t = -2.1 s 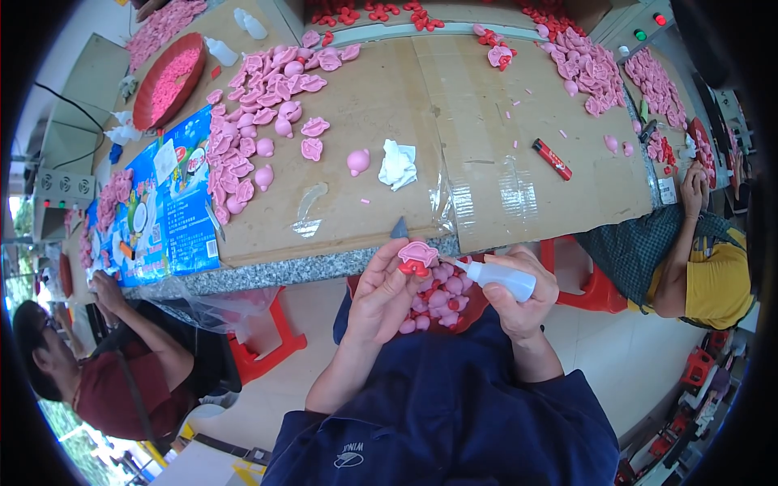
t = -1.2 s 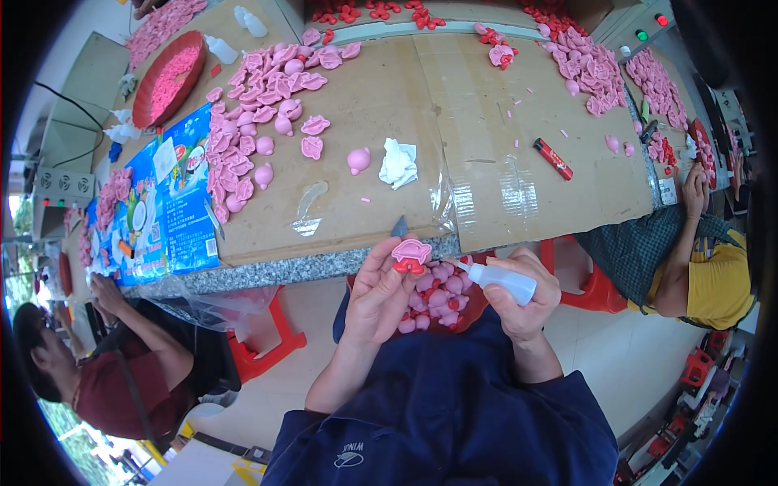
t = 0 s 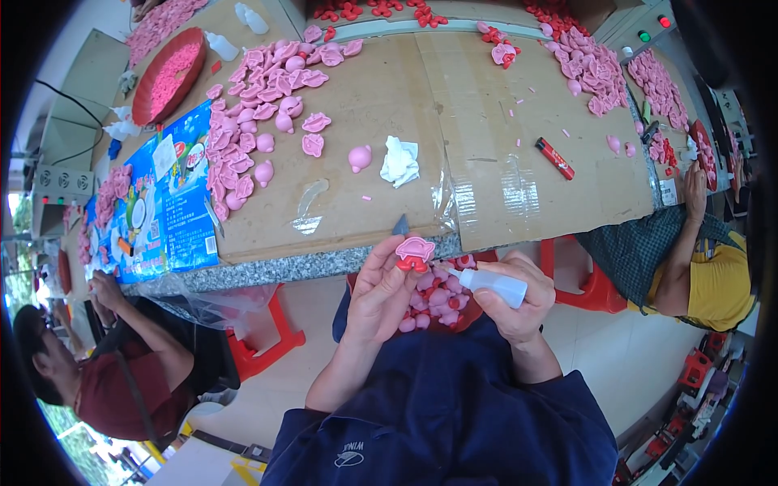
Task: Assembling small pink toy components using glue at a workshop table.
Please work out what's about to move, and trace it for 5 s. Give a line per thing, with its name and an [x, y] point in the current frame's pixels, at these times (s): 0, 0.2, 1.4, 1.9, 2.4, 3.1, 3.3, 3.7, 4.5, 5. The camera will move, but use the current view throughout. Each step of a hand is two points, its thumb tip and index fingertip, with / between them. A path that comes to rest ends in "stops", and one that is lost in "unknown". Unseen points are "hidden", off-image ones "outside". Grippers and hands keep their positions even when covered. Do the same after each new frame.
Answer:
small white glue bottle: [495, 287] [496, 288] [491, 288] [494, 188] stops
pink toy body piece with red feet: hidden hidden hidden [413, 268] [379, 263] [397, 263] [407, 266] [432, 274] [423, 284] [418, 282]
rounded pink toy half shell: [360, 157] [360, 157] [360, 157] [360, 157] [360, 157] [397, 261] [408, 265] [428, 268] [428, 280] [425, 280]
right hand: [473, 292]/[484, 263] [474, 292]/[484, 263] [469, 295]/[480, 264] [482, 194]/[491, 174] [395, 193]/[403, 189] [419, 272]/[400, 246] [427, 275]/[409, 250] [450, 269]/[426, 248] [430, 300]/[434, 265] [423, 298]/[434, 268]

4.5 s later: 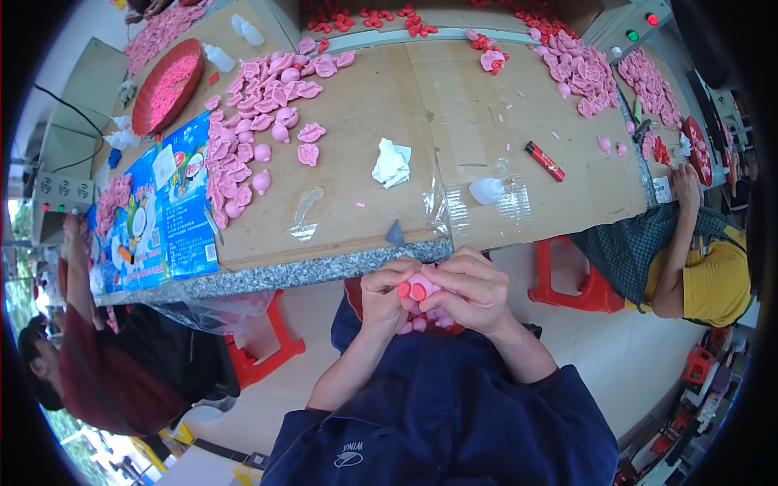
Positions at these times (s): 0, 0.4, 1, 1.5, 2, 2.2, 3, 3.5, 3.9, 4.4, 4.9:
crumpled white tissue: [391, 163] [391, 163] [391, 163] [391, 163] [394, 202] [390, 260] [413, 197] stops
pink toy body piece with red feet: [417, 287] [412, 285] [415, 281] [400, 275] [363, 263] [368, 264] [397, 273] [424, 280] [422, 281] [433, 281] [397, 267]
rounded pink toy half shell: [422, 283] [419, 283] [419, 277] [405, 277] [367, 265] [373, 267] [401, 271] [418, 279] [416, 281] [429, 285] [394, 271]
left hand: [411, 291]/[408, 277] [401, 298]/[405, 273] [411, 290]/[403, 268] [405, 286]/[392, 261] [354, 278]/[364, 253] [369, 278]/[366, 249] [395, 285]/[388, 257] [416, 284]/[411, 266] [414, 284]/[409, 268] [440, 297]/[425, 275] [404, 280]/[385, 260]
right hand: [424, 302]/[426, 268] [417, 301]/[427, 271] [415, 291]/[422, 263] [417, 284]/[414, 259] [406, 203]/[398, 184] [390, 268]/[381, 247] [416, 284]/[416, 255] [428, 289]/[427, 262] [426, 291]/[424, 265] [440, 277]/[418, 264] [422, 263]/[417, 241]

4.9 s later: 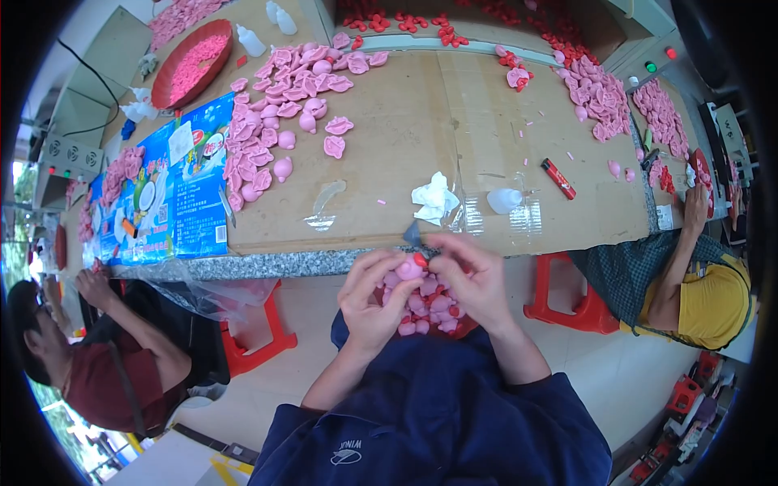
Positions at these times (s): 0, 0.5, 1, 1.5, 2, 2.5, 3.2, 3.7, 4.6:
crumpled white tissue: [434, 198] [429, 247] [456, 216] [444, 189] [444, 189] [444, 189] [444, 189] [444, 189] [418, 263]
pink toy body piece with red feet: [412, 266] [400, 260] [408, 261] [414, 264] [418, 272] [417, 272] [408, 266] [406, 261] [396, 264]
left hand: [417, 279]/[402, 257] [405, 272]/[390, 255] [412, 273]/[398, 258] [418, 278]/[405, 262] [426, 283]/[419, 272] [426, 281]/[416, 268] [414, 274]/[397, 251] [412, 272]/[391, 247] [401, 276]/[369, 235]
right hand: [436, 264]/[433, 243] [428, 245]/[429, 224] [449, 215]/[461, 195] [439, 265]/[437, 252] [436, 276]/[432, 264] [436, 272]/[430, 259] [428, 263]/[425, 250] [430, 264]/[424, 243] [426, 269]/[428, 243]

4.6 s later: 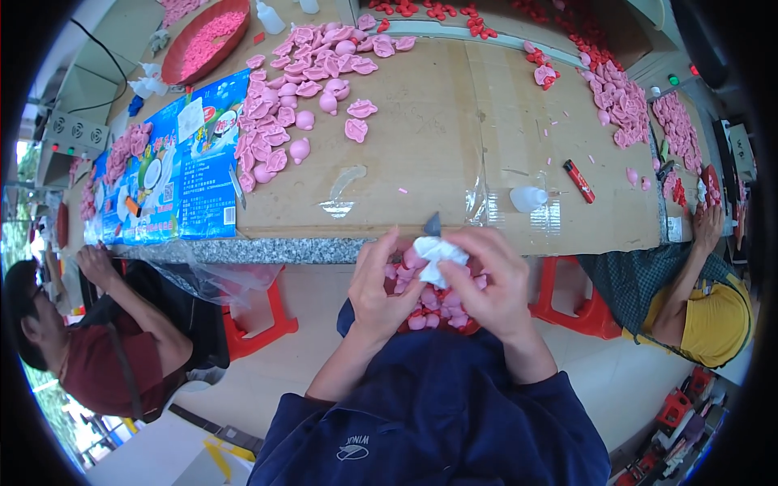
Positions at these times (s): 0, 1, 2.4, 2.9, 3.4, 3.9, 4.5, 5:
crumpled white tissue: [439, 258] [470, 258] [479, 248] [485, 238] [480, 242] [489, 173] stops
pink toy body piece with red feet: [415, 256] [424, 257] [450, 291] [437, 272] [426, 264] [422, 258] [436, 251] [436, 246]
rounded pink toy half shell: [413, 258] [424, 257] [453, 291] [439, 272] [427, 264] [422, 258] [436, 254] [436, 248]
left hand: [417, 268]/[389, 225] [430, 266]/[382, 219] [449, 301]/[405, 209] [442, 287]/[393, 206] [438, 276]/[367, 213] [434, 277]/[373, 215] [427, 270]/[414, 238] [424, 258]/[422, 234]
right hand: [447, 263]/[451, 237] [472, 264]/[475, 237] [477, 246]/[478, 232] [484, 242]/[488, 223] [475, 243]/[486, 228] [472, 255]/[475, 236] [456, 250]/[448, 231] [454, 249]/[449, 234]

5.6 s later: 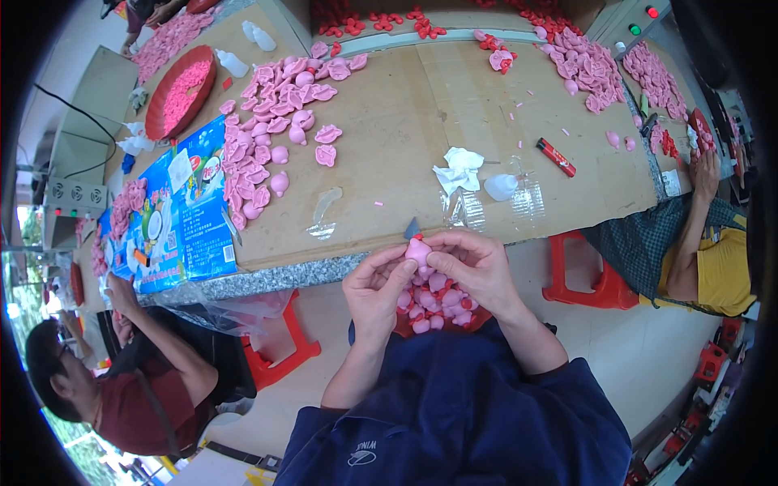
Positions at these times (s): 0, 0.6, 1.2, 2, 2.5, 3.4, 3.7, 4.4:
small white glue bottle: [501, 186] [501, 186] [501, 186] [500, 184] [507, 183] [550, 192] [500, 240] [501, 266]
pink toy body piece with red feet: [418, 252] [424, 262] [430, 288] [411, 288] [403, 189] stops
rounded pink toy half shell: [418, 254] [424, 264] [432, 288] [413, 288] [405, 191] stops
pink toy body piece with red feet: [501, 60] [501, 60] [501, 60] [501, 60] [501, 60] [502, 196] [465, 277] [422, 253]
left hand: [408, 265]/[402, 245] [415, 274]/[411, 256] [432, 299]/[427, 283] [412, 297]/[407, 282] [403, 204]/[396, 184] [506, 219]/[506, 182] [471, 292]/[471, 266] [404, 262]/[413, 227]
right hand: [434, 256]/[426, 240] [438, 268]/[431, 253] [481, 258]/[480, 245] [487, 203]/[503, 176] [494, 200]/[503, 177] [525, 207]/[534, 185] [478, 250]/[487, 224] [485, 284]/[489, 252]

